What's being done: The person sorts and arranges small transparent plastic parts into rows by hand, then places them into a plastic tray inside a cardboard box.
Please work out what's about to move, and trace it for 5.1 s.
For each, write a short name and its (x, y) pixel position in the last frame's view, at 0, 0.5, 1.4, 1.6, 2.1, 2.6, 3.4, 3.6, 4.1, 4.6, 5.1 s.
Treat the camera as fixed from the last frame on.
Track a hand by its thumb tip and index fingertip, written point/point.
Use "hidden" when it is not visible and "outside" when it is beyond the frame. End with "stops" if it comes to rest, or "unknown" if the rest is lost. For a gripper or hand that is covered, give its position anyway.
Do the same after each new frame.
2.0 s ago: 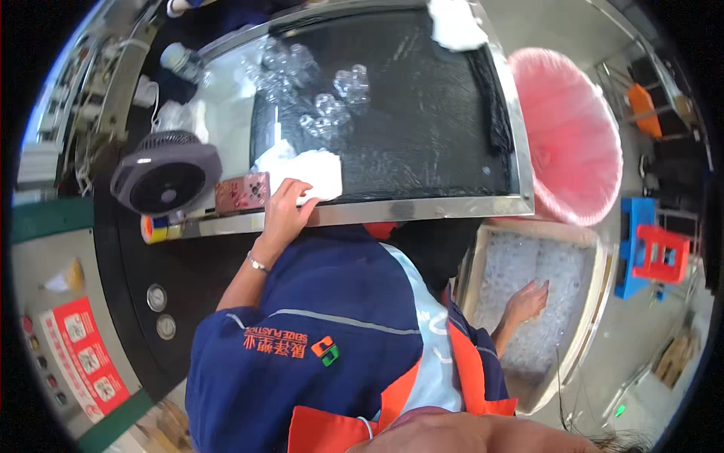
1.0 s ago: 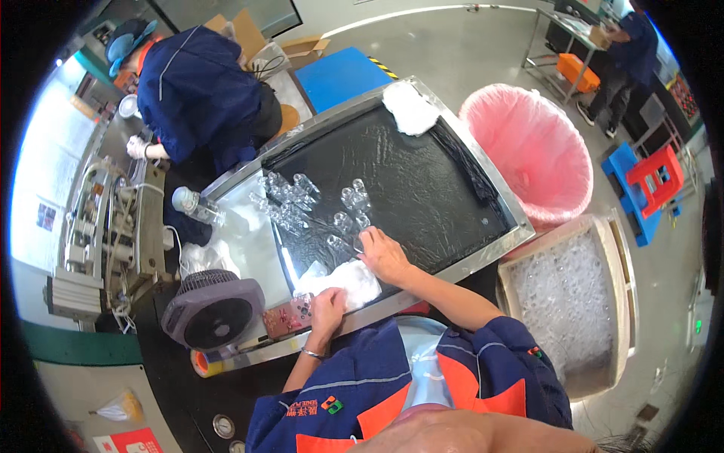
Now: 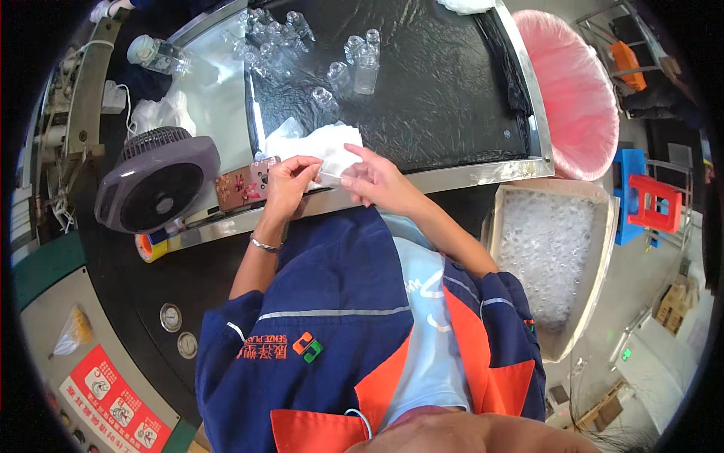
clear plastic bottle: (337, 178) (344, 168) (363, 179) (396, 146) (483, 132) stops
clear plastic bottle: (365, 76) (365, 76) (365, 76) (365, 76) (365, 76) (389, 123) (378, 158) (362, 169) (408, 150) (448, 136) (448, 136)
clear plastic bottle: (325, 101) (325, 101) (325, 101) (325, 101) (325, 101) (325, 101) (325, 101) (325, 101) (325, 101) (348, 102) (384, 130)
small clear plastic bag: (320, 172) (325, 164) (357, 177) (390, 143) (482, 128) stops
small clear plastic bag: hidden hidden hidden hidden hidden (337, 163) (373, 155) (361, 168) (405, 148) (447, 131) (447, 131)
left hand: (318, 166)/(320, 163) (312, 170)/(313, 167) (389, 223)/(392, 221) (368, 186)/(364, 179) (326, 163)/(323, 161) (331, 160)/(333, 158) (353, 170)/(352, 169) (384, 201)/(385, 200) (337, 163)/(330, 158) (331, 162)/(328, 162) (339, 158)/(342, 157)
right hand: (345, 182)/(349, 141) (354, 160)/(336, 154) (372, 178)/(363, 157) (395, 155)/(393, 131) (393, 93)/(391, 62) (391, 131)/(400, 118) (391, 145)/(385, 153) (370, 155)/(357, 152) (401, 130)/(402, 112) (355, 120)/(342, 92) (378, 142)/(389, 113)

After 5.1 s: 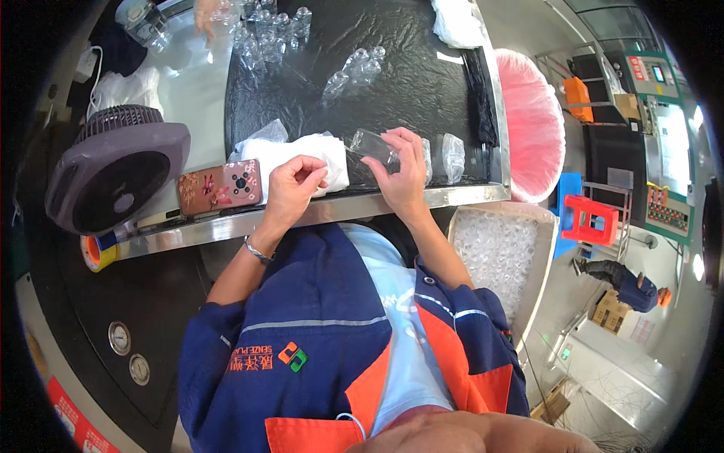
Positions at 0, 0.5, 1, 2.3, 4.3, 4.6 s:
clear plastic bottle: (452, 157) (452, 157) (452, 157) (452, 157) (471, 160) hidden
clear plastic bottle: (374, 148) (343, 173) (400, 157) (396, 158) (434, 155) hidden
small clear plastic bag: (325, 173) (335, 174) (396, 155) (393, 156) (431, 152) hidden
left hand: (323, 170)/(325, 170) (327, 178)/(327, 178) (292, 64)/(288, 56) unknown
right hand: (366, 159)/(385, 134) (353, 175)/(342, 171) (392, 168)/(395, 152) (384, 163)/(392, 150) (428, 158)/(433, 142) (462, 131)/(455, 110)

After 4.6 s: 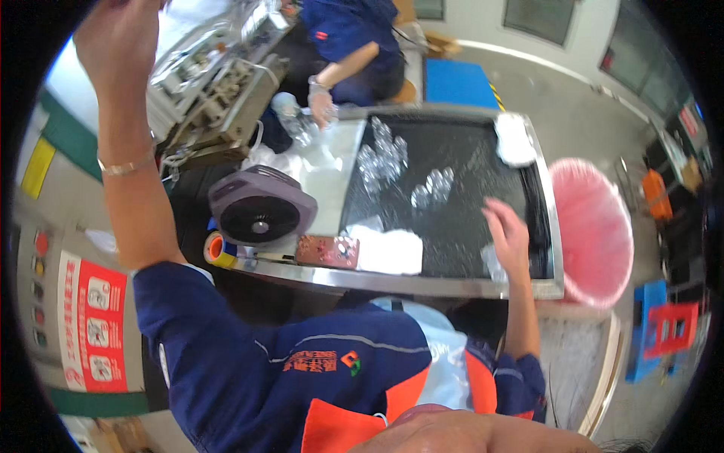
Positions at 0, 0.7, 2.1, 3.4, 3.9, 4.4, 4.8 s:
clear plastic bottle: hidden hidden hidden hidden hidden (316, 46) (456, 222)
left hand: outside (431, 214)/(427, 206) (348, 125)/(338, 128) unknown
right hand: (492, 219)/(487, 204) (468, 252)/(490, 229) (526, 269)/(528, 262) (509, 257)/(511, 251) (511, 258)/(514, 254) stops

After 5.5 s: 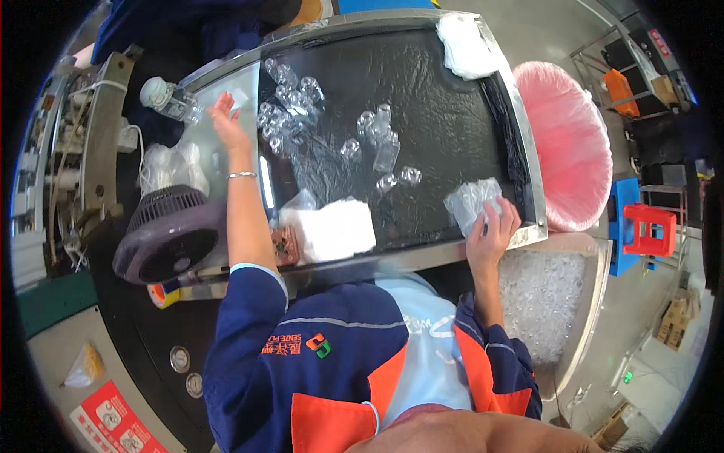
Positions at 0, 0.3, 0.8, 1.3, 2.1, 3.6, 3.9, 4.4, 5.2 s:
bunch of clear plastic bottles: (290, 108) (286, 117) (360, 127) (382, 148) stops
clear plastic bottle: hidden hidden hidden hidden hidden (375, 239) (419, 220) (469, 214) (469, 214)
clear plastic bottle: hidden hidden hidden hidden hidden (414, 186) (414, 186) (413, 185) (383, 247)
left hand: (207, 106)/(224, 94) (221, 87)/(257, 67) (331, 67)/(383, 83) (350, 74)/(395, 92) (342, 236)/(335, 230) (366, 250)/(364, 250) (375, 254)/(375, 247) (346, 233)/(343, 233) (390, 267)/(391, 267)
right hand: (483, 216)/(487, 204) (445, 201)/(445, 184) (431, 197)/(433, 178) (446, 215)/(459, 188) (430, 209)/(441, 178) (382, 240)/(377, 227) (424, 231)/(419, 217) (413, 191)/(424, 177) (397, 241)/(386, 228)

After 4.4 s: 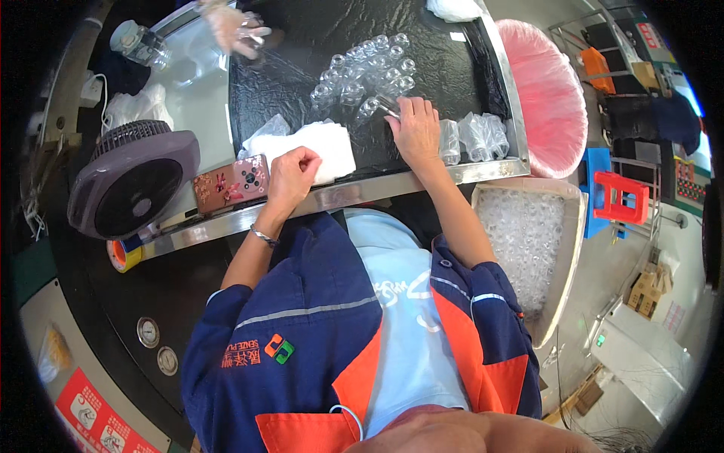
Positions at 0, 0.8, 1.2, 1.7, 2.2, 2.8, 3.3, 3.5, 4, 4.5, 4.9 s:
clear plastic bottle: (391, 108) (363, 166) (427, 131) (430, 134) (430, 134) (430, 134) hidden hidden hidden hidden hidden
clear plastic bottle: (366, 111) (366, 111) (366, 111) (373, 123) (350, 165) (413, 137) (418, 149) stops
clear plastic bottle: hidden (247, 44) (247, 44) (247, 44) (247, 44) (247, 44) (258, 39) (286, 93) (293, 82) stops
clear plastic bottle: hidden (263, 25) (263, 25) (263, 25) (263, 25) (263, 25) (263, 25) (266, 9) outside (357, 39) (313, 174)
left hand: (319, 162)/(315, 163) (370, 190)/(371, 189) (333, 167)/(328, 159) (317, 162)/(316, 162) (329, 163)/(330, 161) (325, 115)/(323, 102) (265, 56)/(250, 54) (290, 104)/(285, 81) (285, 108)/(265, 79) (307, 154)/(306, 156) (311, 160)/(314, 160)
right hand: (389, 118)/(401, 103) (376, 162)/(363, 152) (414, 143)/(412, 134) (369, 126)/(378, 106) (362, 154)/(344, 154) (410, 153)/(407, 138) (315, 9)/(316, 4) (282, 3)/outside (313, 8)/outside (364, 62)/(375, 34) (332, 169)/(313, 170)

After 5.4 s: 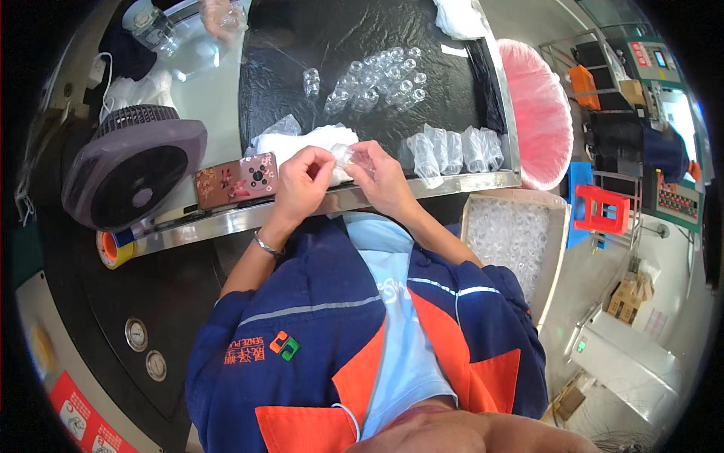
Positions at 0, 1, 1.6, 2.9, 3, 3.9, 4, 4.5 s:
clear plastic bottle: (353, 159) hidden (425, 141) hidden hidden hidden hidden hidden
clear plastic bottle: (412, 99) (417, 102) (360, 168) (402, 145) (402, 145) hidden hidden hidden
clear plastic bottle: hidden hidden (417, 84) (424, 97) (419, 112) (380, 138) (384, 141) (385, 151)
left hand: (330, 163)/(330, 163) (323, 163)/(321, 162) (342, 167)/(344, 166) (322, 163)/(322, 165) (328, 162)/(328, 164) (354, 173)/(351, 163) (334, 169)/(329, 161) (318, 163)/(315, 163)
right hand: (349, 164)/(352, 149) (407, 110)/(423, 91) (374, 163)/(351, 164) (423, 105)/(435, 92) (422, 124)/(434, 111) (383, 152)/(383, 131) (388, 154)/(393, 135) (396, 104)/(416, 86)

